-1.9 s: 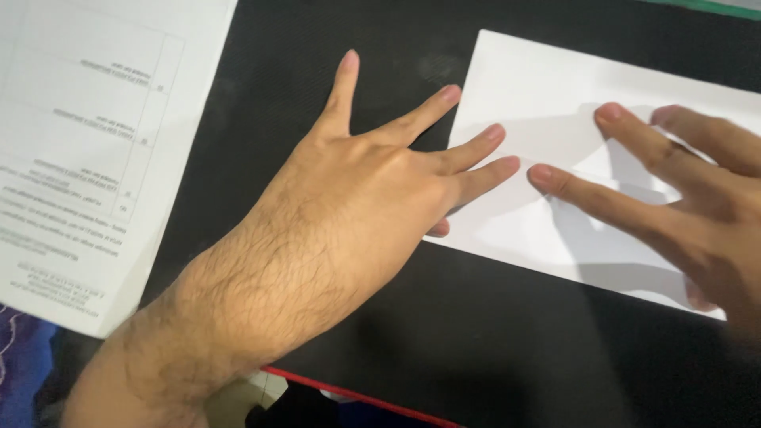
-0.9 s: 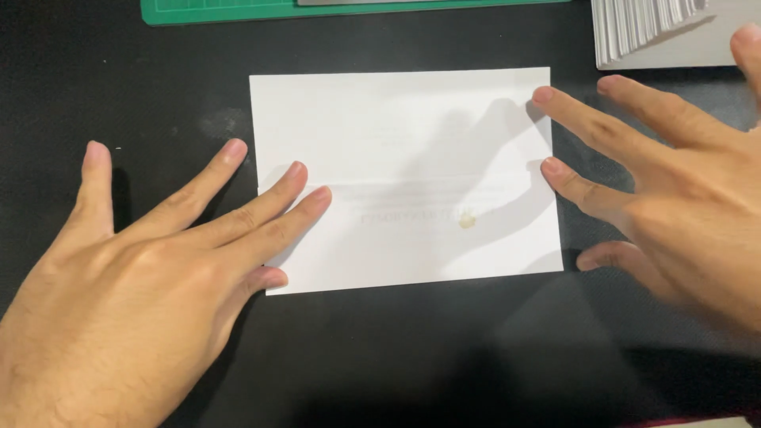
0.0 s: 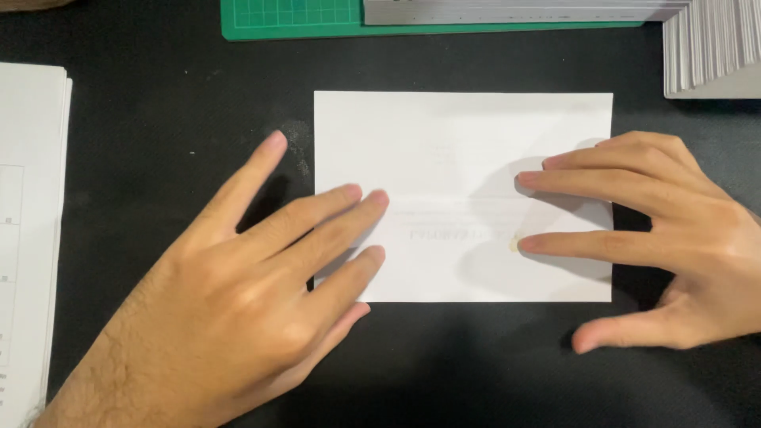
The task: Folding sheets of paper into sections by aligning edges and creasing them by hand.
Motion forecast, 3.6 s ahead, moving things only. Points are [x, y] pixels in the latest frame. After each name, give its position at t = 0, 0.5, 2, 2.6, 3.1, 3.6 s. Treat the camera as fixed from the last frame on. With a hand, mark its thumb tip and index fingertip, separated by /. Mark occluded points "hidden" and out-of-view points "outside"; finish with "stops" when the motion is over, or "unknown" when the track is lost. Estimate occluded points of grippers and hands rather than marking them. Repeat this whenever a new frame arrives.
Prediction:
white sheet with yellow emblem: [464, 196] [521, 226] [514, 289] [477, 280] [483, 298] [487, 239]
left hand: [370, 298]/[372, 258] [399, 284]/[389, 238] [454, 394]/[458, 377] [441, 379]/[450, 362] [459, 408]/[487, 386] [454, 288]/[407, 236]
right hand: [569, 350]/[526, 249] [726, 242]/[682, 223] [628, 185]/[615, 159] [632, 217]/[599, 174] [718, 153]/[633, 133] [593, 341]/[594, 304]

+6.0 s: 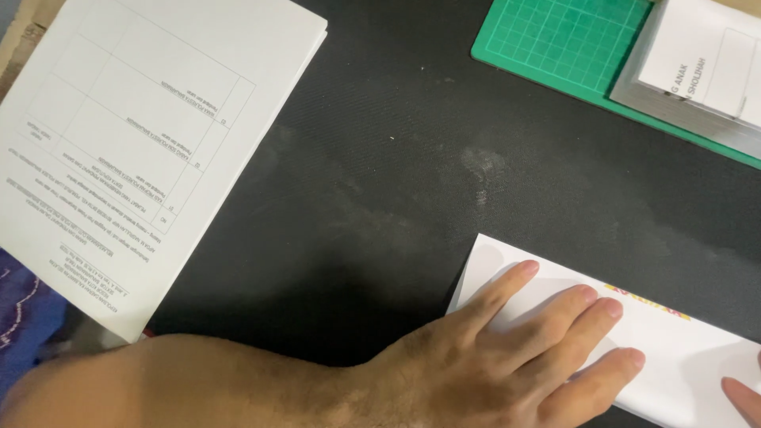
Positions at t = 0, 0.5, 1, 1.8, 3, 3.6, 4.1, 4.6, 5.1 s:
white sheet with yellow emblem: [624, 339] [620, 330] [625, 348] [642, 353] [592, 352] [614, 353] [629, 385] [652, 387] [645, 367]
left hand: [611, 382]/[628, 355] [596, 374]/[624, 342] [615, 381]/[653, 345] [619, 383]/[662, 357] [617, 424]/[645, 361] outside/[644, 371] outside/[654, 403] [577, 398]/[600, 378] [655, 380]/[640, 360]

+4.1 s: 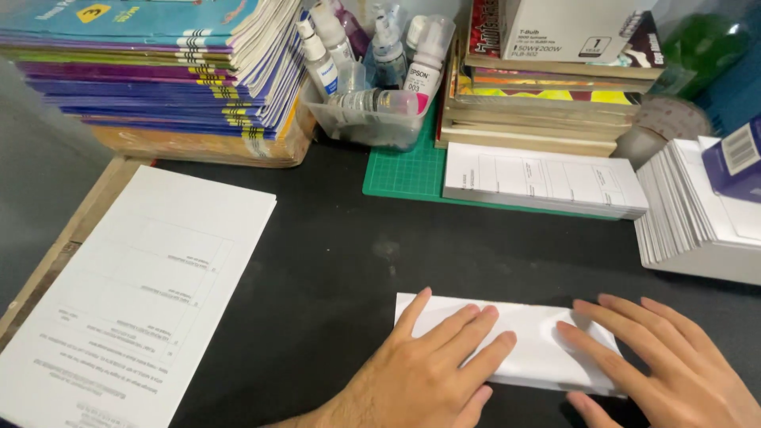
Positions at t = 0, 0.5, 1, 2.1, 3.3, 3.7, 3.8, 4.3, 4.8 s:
white sheet with yellow emblem: [509, 341] [514, 333] [511, 325] [510, 319] [499, 321] [544, 369] [530, 371] [511, 340] [511, 335]
left hand: [483, 387]/[509, 337] [476, 356]/[489, 342] [508, 325]/[503, 320] [511, 328]/[503, 312] [492, 320]/[488, 317] [491, 320]/[486, 319] [494, 326]/[490, 323] [483, 334]/[488, 333] [470, 363]/[502, 324]
right hand: [571, 388]/[561, 322] [541, 383]/[533, 328] [540, 361]/[540, 325] [640, 301]/[613, 298] unknown

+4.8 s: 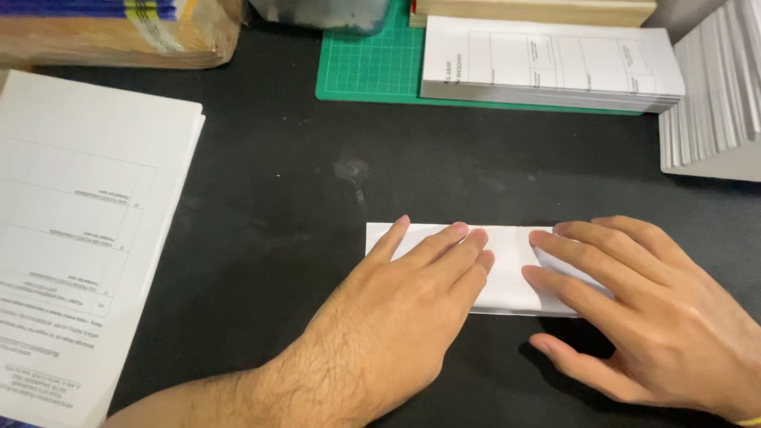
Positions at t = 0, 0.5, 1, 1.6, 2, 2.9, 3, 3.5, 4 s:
white sheet with yellow emblem: [497, 270] [481, 271] [483, 260] [480, 254] [476, 254] [471, 260] [481, 260] [477, 256] [484, 258]
left hand: [448, 304]/[487, 257] [462, 309]/[481, 265] [418, 288]/[472, 268] [364, 264]/[456, 252] [368, 287]/[417, 273] [430, 304]/[457, 257] [431, 314]/[463, 259] [427, 351]/[474, 260] [449, 317]/[459, 250]
right hand: [531, 344]/[534, 279] [506, 333]/[495, 264] [511, 295]/[510, 254] [517, 291]/[534, 266] [545, 308]/[528, 273] [495, 271]/[488, 203] [501, 269]/[491, 218] [504, 278]/[506, 214] [490, 281]/[503, 220]

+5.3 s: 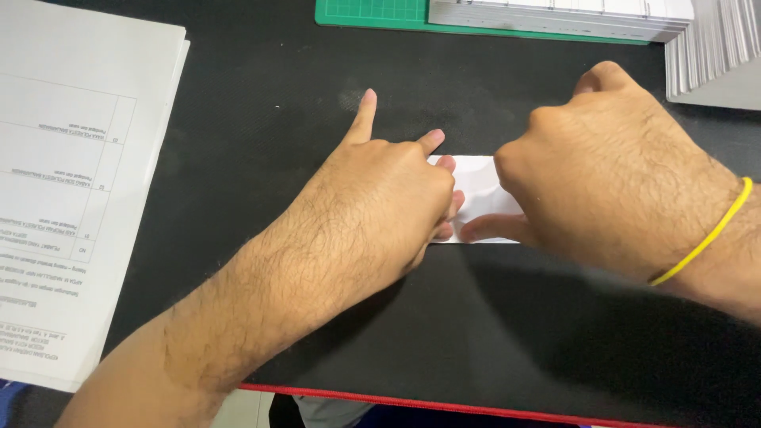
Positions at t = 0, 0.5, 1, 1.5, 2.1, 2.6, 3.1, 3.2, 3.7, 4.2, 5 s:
white sheet with yellow emblem: [476, 200] [473, 204] [481, 202] [503, 199] [509, 196] [502, 198] [491, 203] [491, 202] [500, 197] [508, 197] [534, 181]
left hand: [450, 224]/[441, 200] [410, 224]/[434, 204] [364, 232]/[462, 215] [372, 230]/[458, 202] [366, 216]/[458, 196] [360, 233]/[454, 200] [366, 239]/[445, 216] [363, 234]/[440, 223] [363, 222]/[454, 208] [389, 242]/[461, 204] [475, 186]/[465, 213]
right hand: [464, 247]/[560, 197] [479, 245]/[561, 198] [516, 247]/[573, 194] [576, 238]/[521, 164] [622, 216]/[531, 165] [623, 284]/[521, 170] [435, 246]/[494, 188] [426, 245]/[496, 183] [521, 246]/[600, 189] [623, 240]/[702, 229] [591, 218]/[584, 194]

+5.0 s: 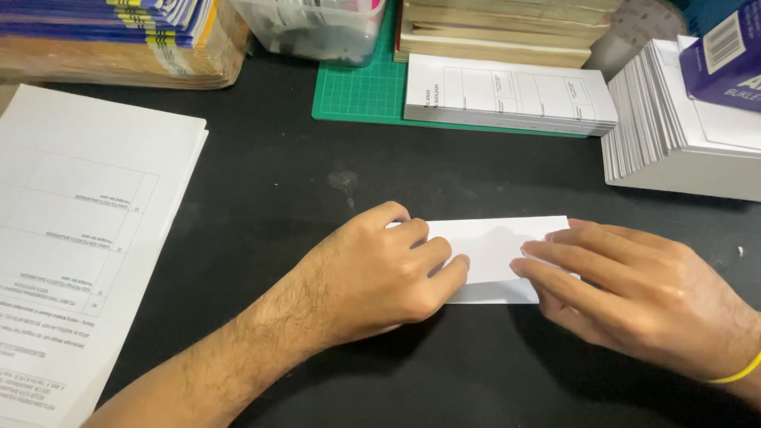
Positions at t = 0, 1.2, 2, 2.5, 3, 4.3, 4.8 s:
white sheet with yellow emblem: [482, 256] [537, 122] [492, 129] [483, 111] [499, 89] hidden hidden
white sheet with printed table: [71, 250] [71, 250] [71, 250] [71, 250] [71, 250] [107, 208] [86, 200]
left hand: [433, 258]/[423, 281] [409, 78]/[482, 129] [403, 197]/[427, 125] [404, 203]/[419, 125] [419, 201]/[406, 107] [33, 389]/outside outside

